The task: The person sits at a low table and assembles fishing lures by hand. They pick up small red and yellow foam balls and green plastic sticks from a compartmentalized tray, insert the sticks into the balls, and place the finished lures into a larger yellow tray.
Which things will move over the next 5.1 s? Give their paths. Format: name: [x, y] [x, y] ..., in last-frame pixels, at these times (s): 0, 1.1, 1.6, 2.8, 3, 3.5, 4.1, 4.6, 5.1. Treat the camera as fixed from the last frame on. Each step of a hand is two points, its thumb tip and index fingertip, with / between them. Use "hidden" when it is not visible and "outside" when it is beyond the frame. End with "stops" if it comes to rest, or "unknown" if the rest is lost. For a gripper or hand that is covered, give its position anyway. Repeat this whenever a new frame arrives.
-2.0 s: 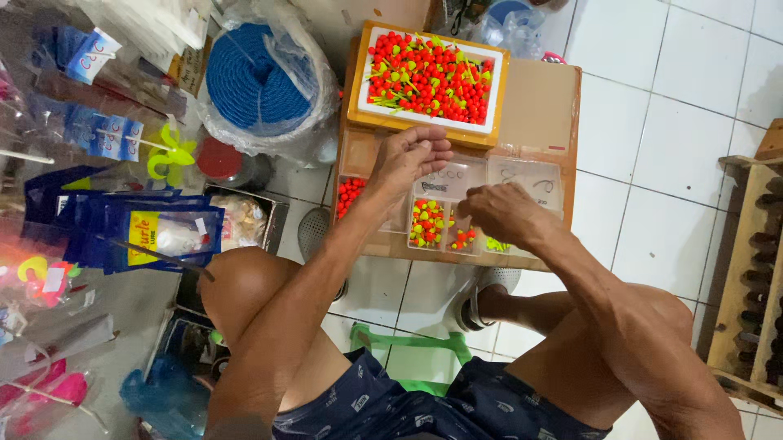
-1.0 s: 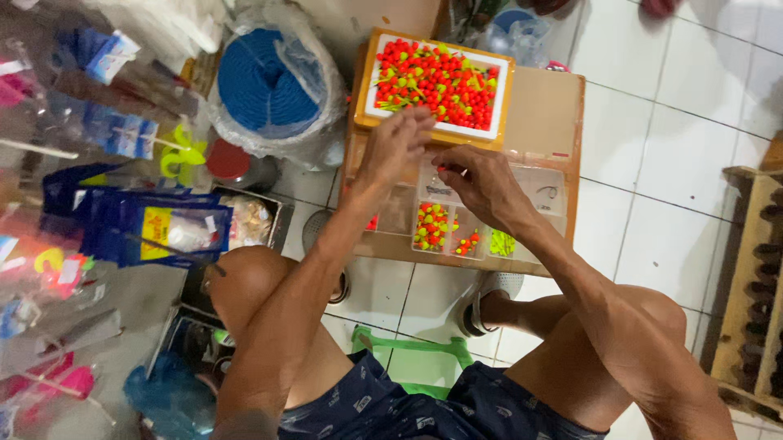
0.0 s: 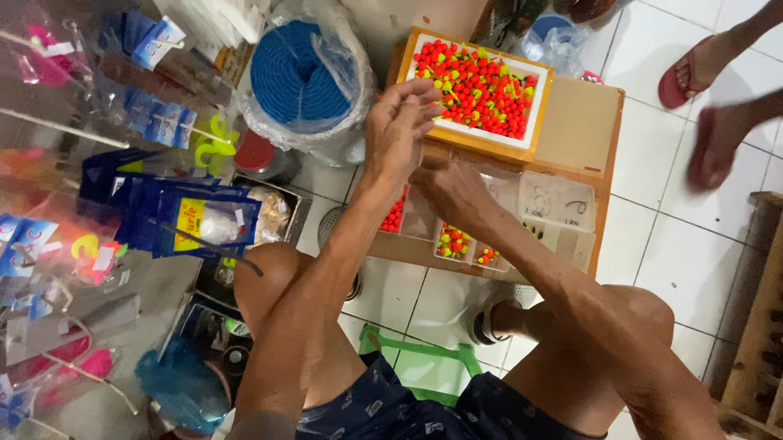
yellow-green plastic stick: hidden [477, 50] hidden hidden [481, 137] [495, 147] [511, 167] hidden hidden
left hand: [415, 97]/[428, 84] [417, 102]/[433, 89] [424, 105]/[441, 95] [459, 128]/[465, 100] [475, 148]/[482, 115] [490, 164]/[497, 130] [499, 183]/[510, 138] [507, 198]/[527, 169] [494, 177]/[508, 157]
right hand: [423, 186]/[422, 190] [477, 51]/[476, 45] [484, 72]/[482, 64] [488, 93]/[486, 83] [479, 130]/[478, 117] [523, 128]/[506, 118] [510, 171]/[506, 159] [548, 231]/[543, 230] [539, 245]/[537, 244]

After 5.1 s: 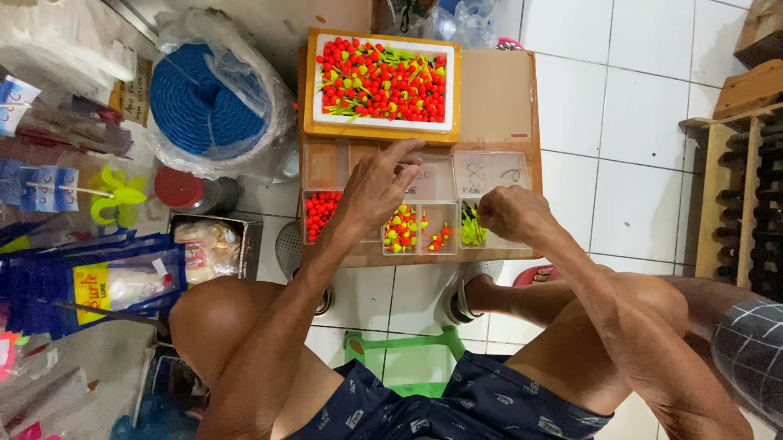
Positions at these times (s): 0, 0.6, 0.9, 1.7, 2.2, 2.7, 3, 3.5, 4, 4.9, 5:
left hand: [413, 168]/[423, 144] [413, 187]/[421, 173] [419, 190]/[417, 180] [417, 187]/[418, 174] [405, 150]/[411, 127] [439, 178]/[440, 189] [439, 175]/[447, 175] [432, 188]/[439, 187] [423, 187]/[432, 186] [416, 212]/[415, 213] [418, 212]/[414, 213]
right hand: [482, 220]/[481, 219] [447, 109]/[440, 104] [445, 55]/[438, 55] [432, 51]/[435, 61] [419, 72]/[431, 88] [460, 184]/[458, 181] [497, 221]/[494, 218] [478, 230]/[472, 215] [471, 190]/[469, 186] [350, 107]/[345, 98] [351, 106]/[348, 97]

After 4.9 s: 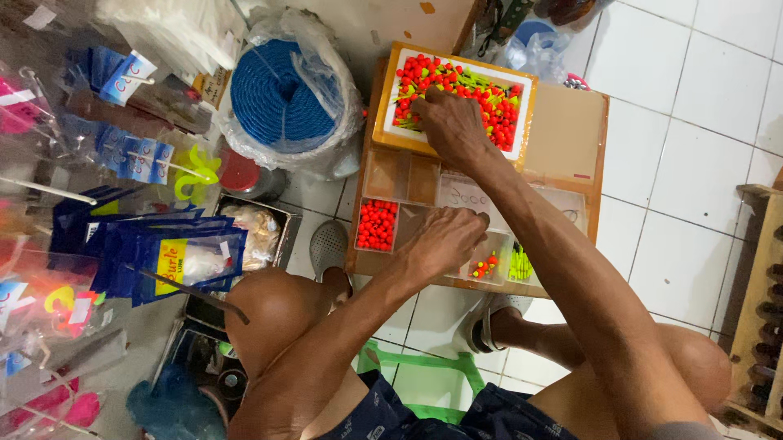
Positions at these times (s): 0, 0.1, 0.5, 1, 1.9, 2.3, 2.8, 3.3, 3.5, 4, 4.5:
small red foam ball: hidden hidden hidden [466, 157] [488, 203] [495, 204] [489, 203] [490, 203] hidden hidden hidden
left hand: [472, 238]/[470, 238] [474, 237]/[470, 238] [470, 225]/[467, 230] [455, 143]/[471, 140] [493, 205]/[497, 198] [496, 207]/[500, 202] [487, 201]/[499, 198] [490, 200]/[501, 199] [416, 200]/[411, 195] [381, 220]/[383, 224] [404, 216]/[399, 219]
right hand: [422, 123]/[419, 114] [423, 122]/[422, 114] [449, 92]/[445, 87] [471, 164]/[469, 153] [525, 226]/[523, 218] [530, 235]/[529, 231] [535, 260]/[522, 264] [544, 250]/[537, 253] [547, 241]/[541, 241] [529, 162]/[528, 158] [455, 121]/[457, 118]

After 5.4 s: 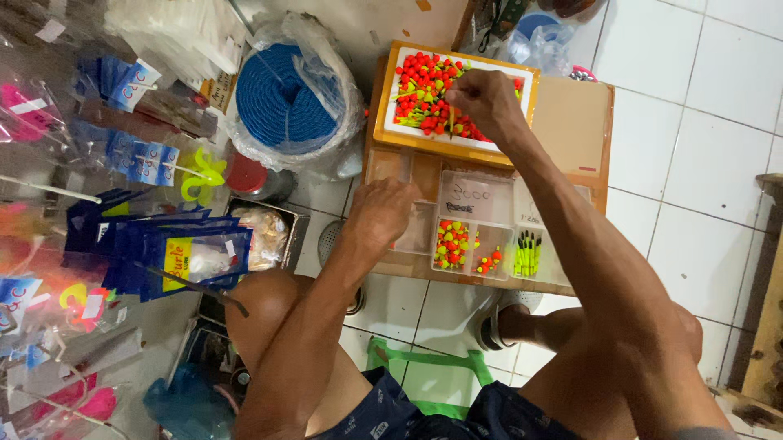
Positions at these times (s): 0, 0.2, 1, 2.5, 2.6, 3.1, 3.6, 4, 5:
yellow-green plastic sticks with black tips: [451, 115] [456, 125] [479, 173] [472, 167] [473, 166] [495, 175] hidden hidden hidden
left hand: [396, 203]/[407, 206] [395, 188]/[414, 196] [466, 177]/[472, 175] [471, 176]/[477, 163] [467, 178]/[477, 158] [483, 194]/[491, 148] [499, 226]/[522, 185] [484, 219]/[498, 205] [466, 233]/[463, 234]
right hand: [449, 94]/[461, 105] [479, 88]/[478, 91] [475, 150]/[474, 154] [470, 177]/[470, 177] [472, 177]/[473, 177] [489, 184]/[484, 173] [511, 234]/[511, 236] [537, 257]/[536, 256] [435, 147]/[431, 127]

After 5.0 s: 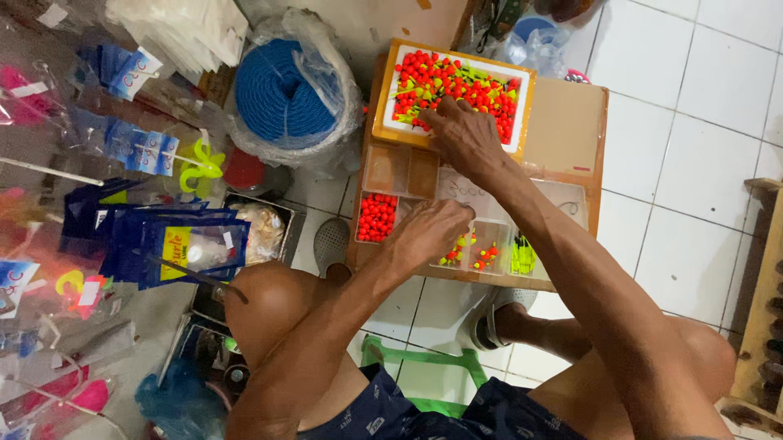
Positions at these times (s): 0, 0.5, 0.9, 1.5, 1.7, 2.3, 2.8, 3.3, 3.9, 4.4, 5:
red and yellow foam float: hidden hidden [462, 106] [492, 191] [497, 196] [501, 188] [495, 200] [497, 205] [509, 236] hidden hidden
left hand: [462, 228]/[459, 229] [458, 229]/[456, 225] [461, 168]/[468, 161] [477, 188]/[490, 175] [480, 189]/[492, 179] [479, 180]/[494, 179] [490, 196]/[495, 199] [481, 190]/[493, 198] [469, 192]/[488, 185] stops
right hand: [433, 143]/[429, 123] [437, 128]/[438, 120] [458, 114]/[458, 104] [498, 195]/[486, 181] [501, 199]/[492, 185] [513, 189]/[501, 181] [507, 202]/[508, 199] [513, 208]/[513, 208] [525, 232]/[523, 235] [513, 236]/[510, 240] [531, 213]/[527, 213]

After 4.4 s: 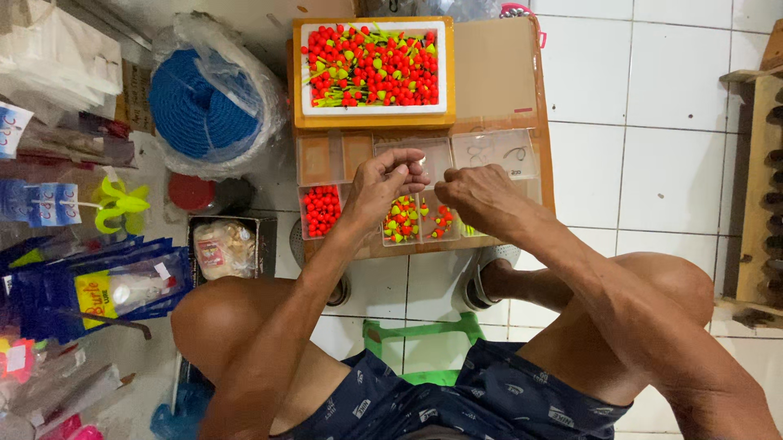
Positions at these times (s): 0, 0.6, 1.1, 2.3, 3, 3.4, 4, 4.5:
left hand: [406, 166]/[421, 153] [400, 169]/[418, 151] [422, 180]/[426, 152] [328, 192]/[340, 189] [355, 187]/[350, 189] [358, 185]/[351, 188] [305, 141]/[304, 143] [314, 137]/[316, 145]
right hand: [458, 199]/[455, 204] [465, 173]/[462, 173] [426, 181]/[430, 182] [443, 101]/[442, 97] [426, 95]/[425, 83] [430, 81]/[422, 74] [349, 178]/[342, 169] [330, 210]/[334, 208]

